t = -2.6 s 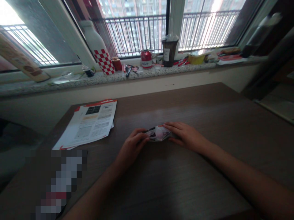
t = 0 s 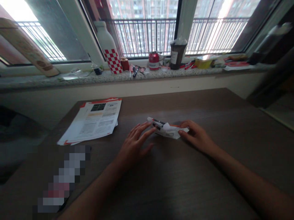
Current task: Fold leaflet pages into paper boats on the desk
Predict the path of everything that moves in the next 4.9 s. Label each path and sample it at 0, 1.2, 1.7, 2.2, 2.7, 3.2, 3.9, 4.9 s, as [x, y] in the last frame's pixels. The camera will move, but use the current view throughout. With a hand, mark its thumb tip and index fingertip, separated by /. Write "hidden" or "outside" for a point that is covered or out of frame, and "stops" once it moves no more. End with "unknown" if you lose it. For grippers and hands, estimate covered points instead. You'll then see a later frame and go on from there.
folded paper boat: [168, 130] [197, 108] stops
leaflet page with dark grid picture: [94, 120] [94, 120] [94, 120] [94, 120] [94, 119] [134, 117] [168, 131] [168, 132]
left hand: [150, 143]/[156, 130] [151, 149]/[158, 140] [151, 148]/[157, 140] [119, 127]/[116, 123] [111, 127]/[112, 127] [134, 138]/[140, 132] [154, 162]/[160, 155] [152, 162]/[156, 161]
right hand: [180, 132]/[180, 130] [184, 129]/[179, 121] [177, 140]/[171, 131] [178, 140]/[171, 131] [178, 140]/[171, 131] [178, 138]/[171, 129] [177, 152]/[168, 136] [177, 156]/[167, 137]

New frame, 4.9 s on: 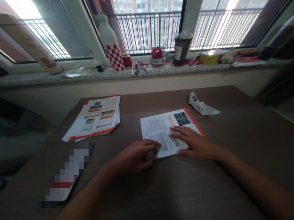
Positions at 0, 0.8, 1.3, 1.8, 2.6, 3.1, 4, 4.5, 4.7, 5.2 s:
leaflet page with dark grid picture: [170, 131] [170, 131] [169, 130] [166, 129] [165, 125] [166, 123] [167, 124] [170, 123] stops
leaflet page with two black squares: hidden hidden [165, 145] [165, 145] [165, 145] [165, 145] [164, 143] [160, 143] stops
left hand: [153, 160]/[158, 159] [153, 158]/[158, 157] [153, 146]/[155, 147] [144, 133]/[141, 123] [142, 134]/[135, 123] [142, 136]/[147, 126] [147, 144]/[149, 131] [144, 141]/[145, 129] [150, 142]/[151, 128] [153, 148]/[156, 133]
right hand: [179, 155]/[170, 136] [179, 155]/[170, 136] [179, 157]/[169, 140] [179, 140]/[175, 141] [184, 128]/[184, 132] [185, 127]/[184, 130] [181, 135]/[176, 126] [181, 134]/[178, 125] [181, 134]/[176, 124] [181, 138]/[169, 131]

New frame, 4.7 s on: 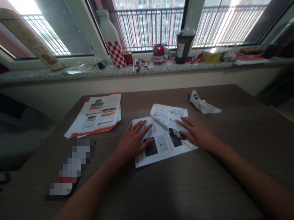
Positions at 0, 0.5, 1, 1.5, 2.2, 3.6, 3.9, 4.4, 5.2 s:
leaflet page with dark grid picture: [171, 120] [171, 121] [175, 120] [178, 120] [178, 120] [174, 123] [171, 126] [166, 132] [165, 136]
leaflet page with two black squares: [161, 140] [159, 141] [157, 141] [150, 143] [150, 146] [123, 128] [118, 124] [109, 119] [98, 119]
left hand: [151, 140]/[152, 126] [153, 145]/[157, 131] [151, 144]/[153, 130] [146, 135]/[144, 125] [143, 134]/[141, 121] [143, 138]/[146, 126] [136, 132]/[141, 121] [130, 125]/[131, 116] [132, 124]/[130, 115]
right hand: [182, 132]/[177, 122] [182, 136]/[170, 129] [179, 139]/[172, 126] [181, 135]/[175, 124] [180, 136]/[174, 125] [181, 135]/[177, 123] [181, 139]/[174, 127] [180, 147]/[172, 133] [180, 153]/[170, 136]

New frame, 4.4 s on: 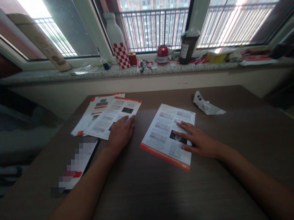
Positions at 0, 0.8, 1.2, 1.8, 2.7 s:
leaflet page with dark grid picture: [169, 133] [168, 136] [168, 137] [161, 127] [162, 128]
leaflet page with two black squares: [113, 118] [103, 118] stops
left hand: [133, 124]/[134, 116] [135, 124]/[133, 115] [155, 145]/[161, 132] [153, 140]/[155, 128] [153, 159]/[161, 141]
right hand: [183, 148]/[174, 134] [182, 154]/[173, 136] [183, 156]/[172, 136] [182, 159]/[172, 136] [181, 147]/[173, 131]

